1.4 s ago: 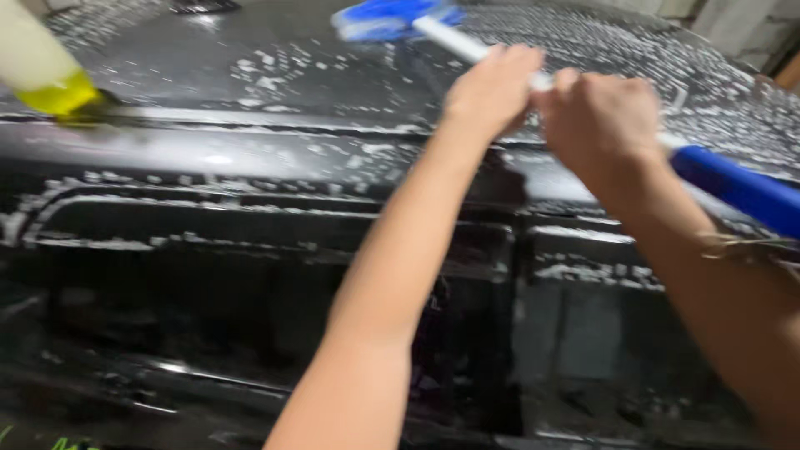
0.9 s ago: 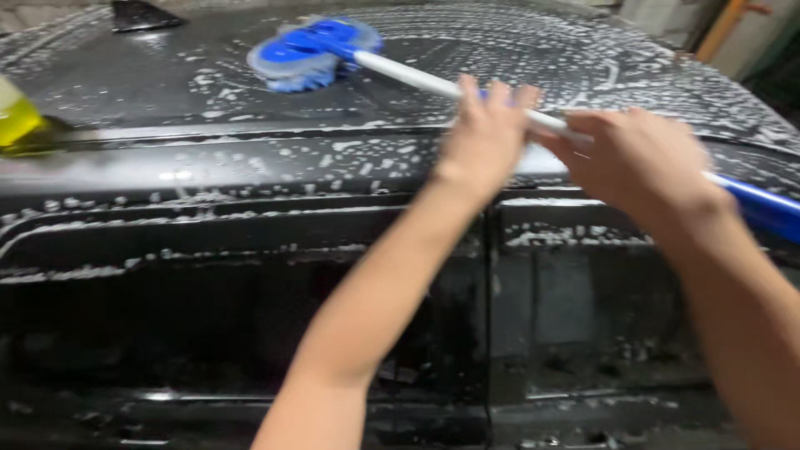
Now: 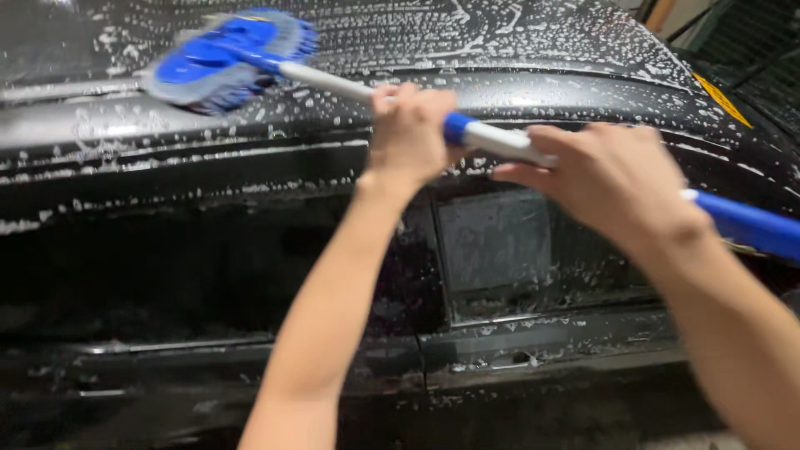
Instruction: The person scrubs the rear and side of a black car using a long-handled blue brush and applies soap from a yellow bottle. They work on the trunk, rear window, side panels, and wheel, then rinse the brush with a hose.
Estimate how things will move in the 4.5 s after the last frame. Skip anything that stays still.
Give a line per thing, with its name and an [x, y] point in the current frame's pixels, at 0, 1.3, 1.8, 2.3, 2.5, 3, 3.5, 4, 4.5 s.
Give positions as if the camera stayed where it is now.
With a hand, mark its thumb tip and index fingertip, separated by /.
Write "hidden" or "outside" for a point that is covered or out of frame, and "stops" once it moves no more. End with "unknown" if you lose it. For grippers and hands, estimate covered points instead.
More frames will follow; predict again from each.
long-handled blue car wash brush: [456, 127] [490, 138] [167, 68] [114, 65] [206, 55] [211, 59] [132, 5] [196, 44] [343, 123]
left hand: [479, 140]/[454, 125] [509, 175]/[499, 125] [192, 88]/[186, 49] [115, 58]/[120, 48] [225, 49]/[232, 32] [236, 75]/[254, 53] [122, 38]/outside [187, 73]/[205, 33] [326, 146]/[319, 103]
right hand: [513, 181]/[555, 165] [541, 176]/[606, 204] [182, 88]/[261, 108] [83, 73]/[153, 85] [203, 106]/[262, 117] [209, 109]/[263, 140] [118, 11]/[167, 34] [199, 71]/[257, 92] [389, 169]/[451, 186]

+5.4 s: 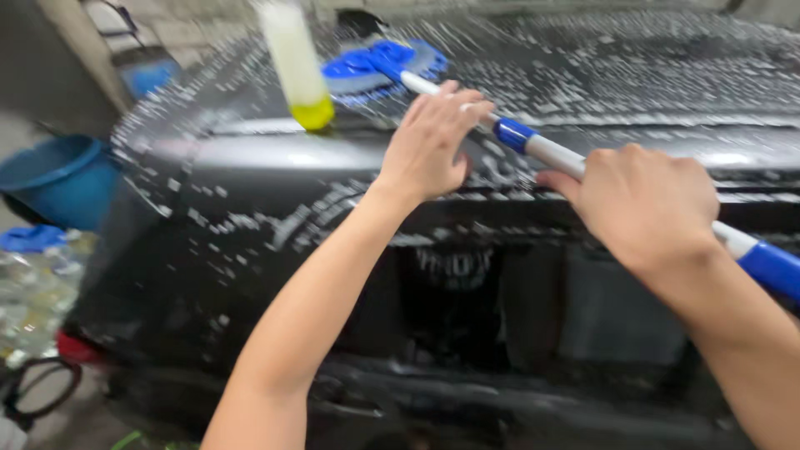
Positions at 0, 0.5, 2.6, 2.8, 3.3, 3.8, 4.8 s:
long-handled blue car wash brush: [512, 134] [447, 119] [463, 128] [325, 122] [375, 167] [735, 236] [377, 265]
clear bottle of yellow soap: [295, 63] [297, 47] [491, 64] [491, 64] [491, 64] hidden hidden
left hand: [457, 148]/[483, 101] [329, 61]/[254, 19] [456, 147]/[426, 111] [318, 112]/[311, 97] [354, 164]/[338, 140] [713, 262]/[658, 198] [346, 235]/[341, 226]
right hand: [541, 182]/[607, 194] [468, 162]/[527, 183] [521, 197]/[513, 170] [399, 143]/[402, 140] [466, 211]/[478, 201] [763, 281]/outside [415, 307]/[450, 318]

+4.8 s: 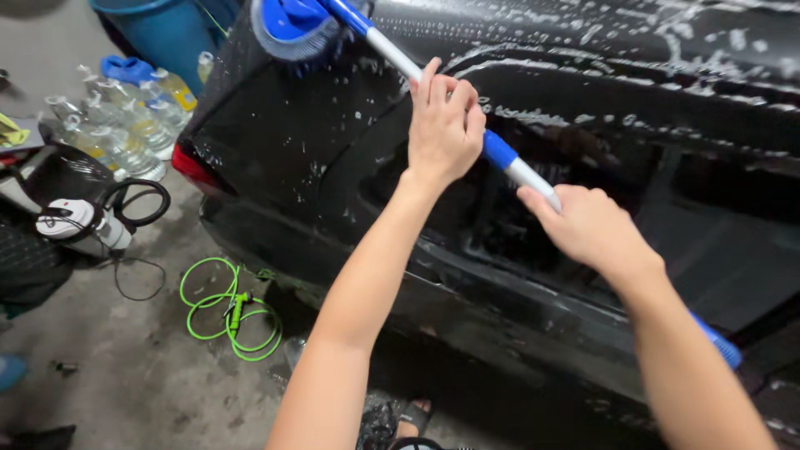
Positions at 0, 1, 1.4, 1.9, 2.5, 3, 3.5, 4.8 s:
long-handled blue car wash brush: [498, 150] [726, 296] [719, 314] [574, 409] outside outside outside outside
left hand: [474, 113]/[471, 101] [777, 346]/[696, 291] [749, 345]/[690, 286] [551, 341]/[499, 317] outside/[794, 424] [648, 417]/[587, 389] outside outside
right hand: [527, 199]/[552, 221] [772, 442]/outside [723, 429]/outside [590, 429]/outside outside outside outside outside

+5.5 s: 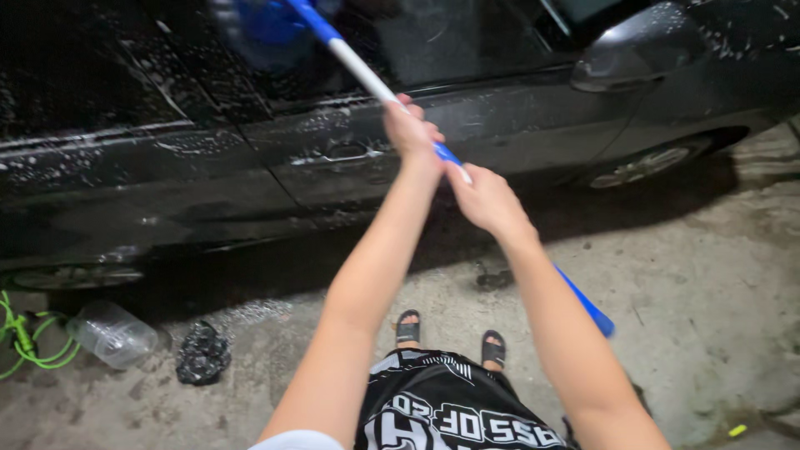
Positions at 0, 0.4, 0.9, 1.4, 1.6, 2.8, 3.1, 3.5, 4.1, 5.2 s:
long-handled blue car wash brush: [445, 154] [569, 178] [598, 202] [454, 194] [492, 179] [498, 162] [549, 178] [616, 151] [703, 85] [734, 18]
left hand: [390, 102]/[411, 101] [528, 121]/[543, 134] [562, 145]/[573, 157] [404, 147]/[425, 155] [441, 137]/[459, 148] [452, 106]/[460, 116] [523, 119]/[529, 135] [565, 103]/[572, 105] [682, 19]/[674, 38] outside
right hand: [453, 167]/[464, 187] [583, 191]/[585, 218] [615, 212]/[609, 232] [478, 204]/[482, 218] [508, 198]/[513, 217] [506, 168]/[512, 189] [554, 189]/[557, 211] [617, 159]/[629, 185] [731, 85]/[727, 134] [787, 4]/[780, 62]

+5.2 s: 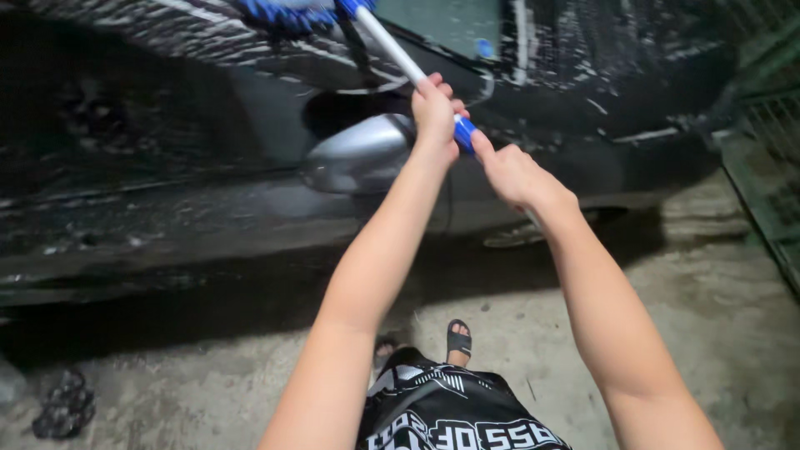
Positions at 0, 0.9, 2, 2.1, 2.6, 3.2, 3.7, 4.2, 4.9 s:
long-handled blue car wash brush: [464, 132] [569, 252] [600, 288] [602, 293] [623, 257] [587, 263] [589, 281] [578, 284] [584, 289]
left hand: [425, 82]/[440, 80] [538, 197]/[551, 210] [574, 240]/[581, 249] [570, 248]/[577, 256] [588, 221]/[596, 228] [559, 234]/[567, 240] [555, 246]/[559, 252] [524, 253]/[527, 264] [520, 257]/[521, 267]
right hand: [474, 134]/[497, 191] [584, 273]/[583, 292] [611, 307]/[616, 309] [614, 313]/[620, 314] [638, 268]/[640, 272] [592, 271]/[595, 274] [591, 296]/[599, 295] [590, 298]/[596, 297] [598, 299]/[602, 294]

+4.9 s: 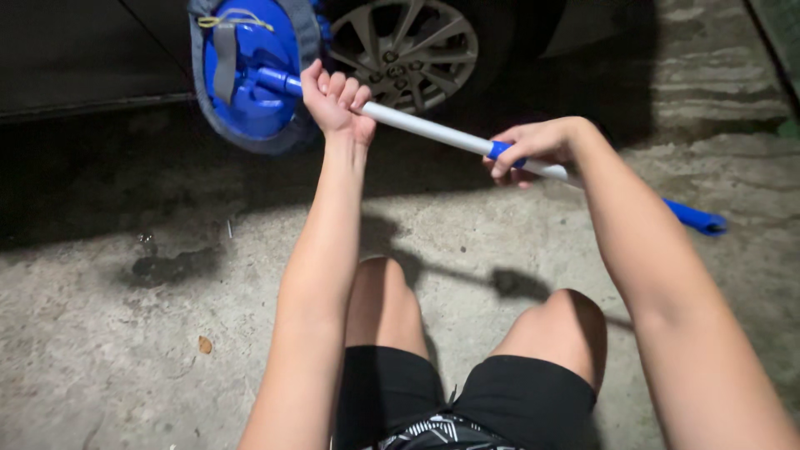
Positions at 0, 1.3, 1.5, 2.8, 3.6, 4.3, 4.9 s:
long-handled blue car wash brush: [462, 141] [462, 118] [442, 138] [445, 145] [394, 104] [316, 91] [294, 112]
left hand: [314, 60]/[322, 90] [314, 76]/[325, 101] [304, 71]/[315, 105] [427, 97]/[425, 117] [392, 118]/[387, 110] [308, 103]/[298, 107] [288, 124]/[279, 113]
right hand: [494, 166]/[505, 157] [492, 112]/[496, 116] [472, 164]/[478, 158] [448, 148]/[454, 141] [382, 99]/[382, 98] [317, 84]/[314, 100] [294, 103]/[296, 127]

